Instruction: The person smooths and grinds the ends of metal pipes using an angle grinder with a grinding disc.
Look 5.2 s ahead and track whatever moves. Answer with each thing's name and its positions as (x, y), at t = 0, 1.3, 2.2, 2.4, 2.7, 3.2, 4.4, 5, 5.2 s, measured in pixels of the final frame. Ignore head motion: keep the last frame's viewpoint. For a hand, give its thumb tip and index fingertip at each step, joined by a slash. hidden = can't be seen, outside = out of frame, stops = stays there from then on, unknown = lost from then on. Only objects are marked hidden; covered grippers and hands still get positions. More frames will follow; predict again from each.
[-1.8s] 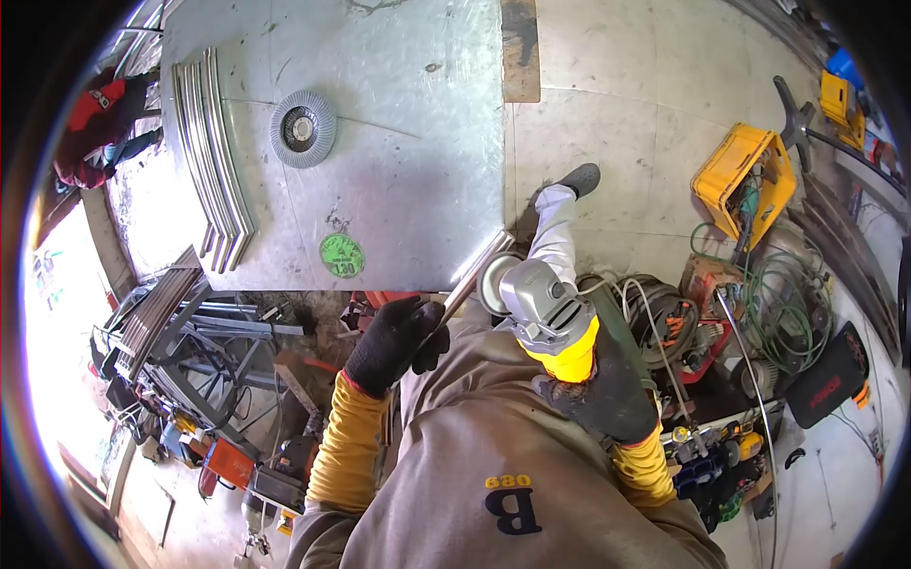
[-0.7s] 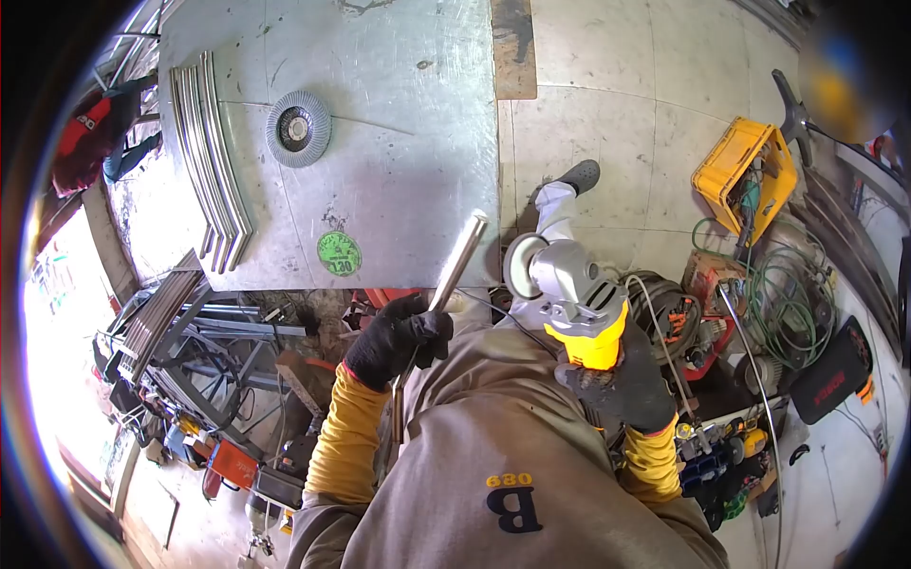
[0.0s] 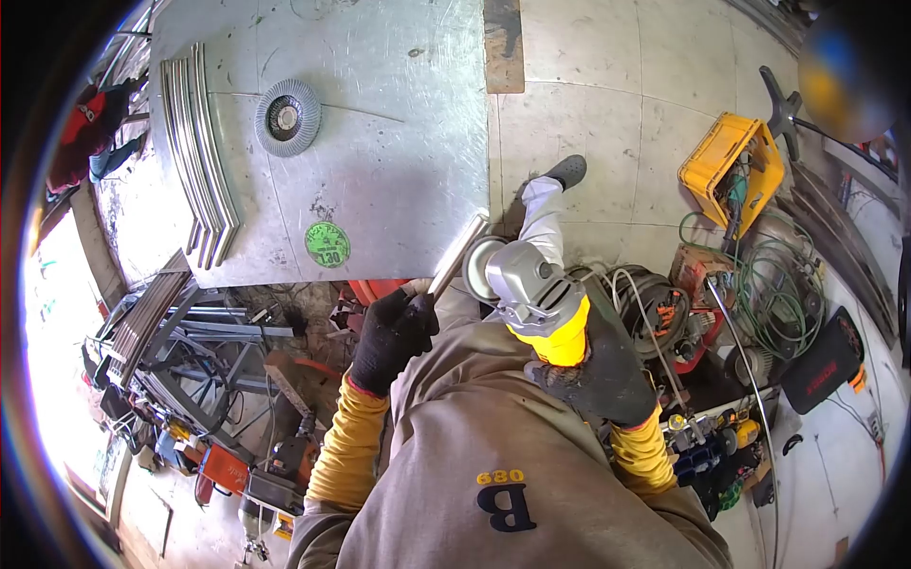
yellow angle grinder: (558, 334) (551, 330) (560, 328) (566, 326) (570, 333) (559, 325) (586, 321) (579, 334) (567, 337)
left hand: (424, 297)/(438, 302) (424, 296)/(430, 314) (430, 301)/(431, 297) (422, 302)/(425, 301) (419, 295)/(428, 309) (421, 298)/(427, 305) (416, 283)/(423, 322) (432, 293)/(438, 312) (432, 292)/(439, 306)
right hand: (530, 371)/(554, 300) (524, 366)/(538, 302) (539, 355)/(545, 314) (540, 357)/(550, 311) (543, 368)/(553, 315) (529, 360)/(555, 290) (557, 356)/(568, 302) (555, 362)/(570, 304) (542, 371)/(556, 310)

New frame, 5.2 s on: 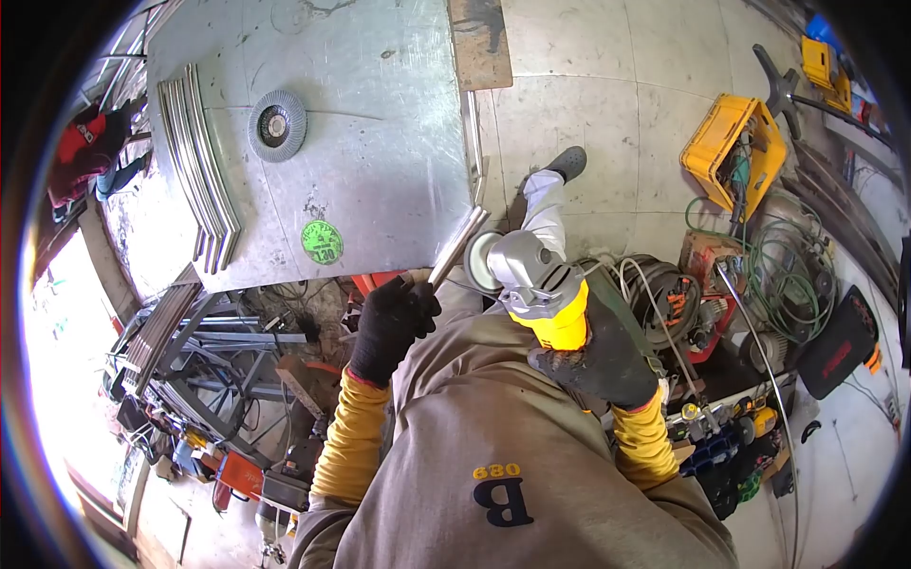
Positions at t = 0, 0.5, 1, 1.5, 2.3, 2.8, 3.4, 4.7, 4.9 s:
yellow angle grinder: (559, 320) (555, 317) (594, 293) (751, 342) (745, 433) (761, 399) (756, 398) (593, 247) (598, 242)
bent steel pipe: (428, 287) (432, 284) (417, 290) (258, 340) (146, 456) (255, 264) (336, 228) (392, 200) (392, 197)
left hand: (425, 283)/(434, 297) (422, 299)/(437, 282) (408, 286)/(416, 316) (240, 375)/(290, 330) (164, 441)/(134, 490) (302, 266)/(293, 256) (410, 233)/(395, 208) (455, 187)/(441, 136) (453, 188)/(441, 136)
right hand: (536, 356)/(547, 294) (524, 352)/(552, 276) (571, 323)/(579, 282) (754, 354)/(762, 270) (753, 462)/(788, 376) (764, 423)/(784, 327) (775, 414)/(788, 347) (592, 259)/(566, 239) (597, 254)/(572, 237)

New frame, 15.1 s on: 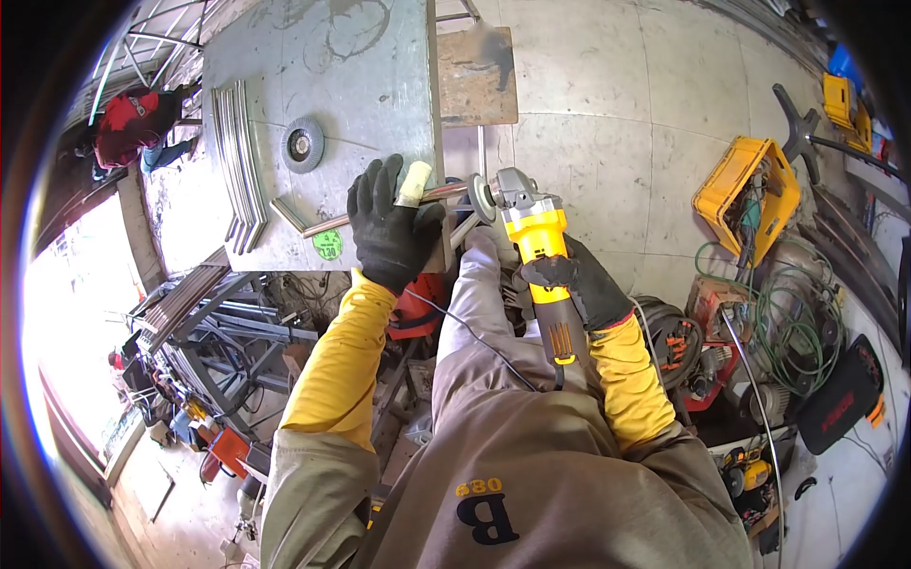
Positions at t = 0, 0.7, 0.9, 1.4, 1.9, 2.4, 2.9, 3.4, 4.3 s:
yellow angle grinder: (544, 250) (542, 248) (543, 246) (542, 257) (677, 268) (722, 328) (709, 350) (701, 347) (677, 302)
bent steel pipe: (370, 212) (371, 214) (370, 214) (372, 213) (366, 218) (343, 308) (351, 421) (362, 427) (367, 224)
left hand: (428, 208)/(421, 165) (435, 210)/(418, 168) (431, 210)/(419, 168) (433, 209)/(419, 167) (446, 205)/(430, 166) (356, 291)/(358, 275) (376, 414)/(350, 409) (413, 432)/(378, 412) (452, 204)/(442, 172)
right hand: (544, 262)/(519, 246) (543, 255)/(515, 244) (540, 255)/(515, 239) (539, 267)/(524, 252) (668, 278)/(649, 254) (707, 337)/(700, 305) (695, 362)/(694, 328) (689, 360)/(688, 321) (676, 318)/(657, 276)

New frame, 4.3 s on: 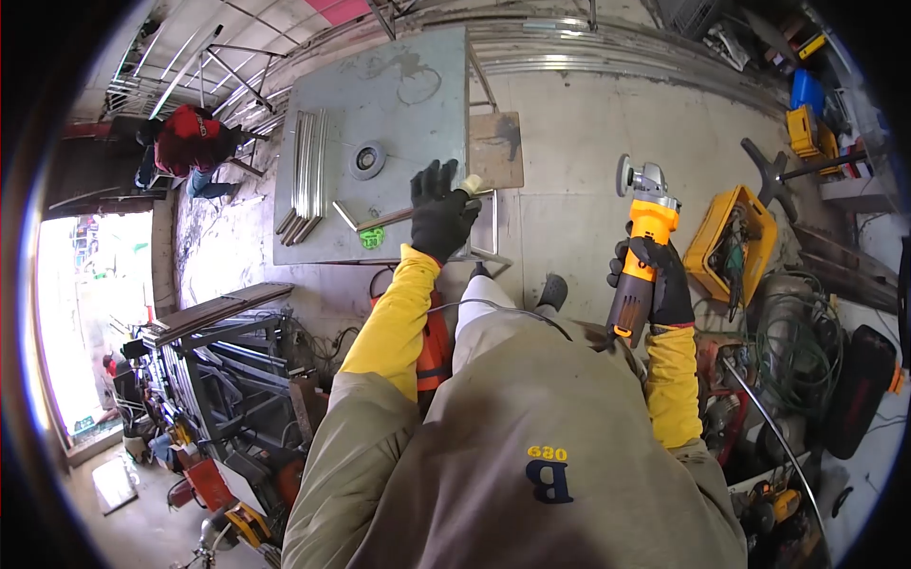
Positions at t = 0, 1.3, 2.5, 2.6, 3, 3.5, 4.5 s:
yellow angle grinder: (648, 238) (559, 218) (557, 229) (557, 231) (554, 225) (555, 238) (551, 240)
right hand: (648, 241)/(630, 229) (555, 219)/(545, 229) (551, 231)/(543, 232) (551, 232)/(542, 233) (550, 225)/(538, 227) (543, 242)/(539, 232) (540, 245)/(537, 232)

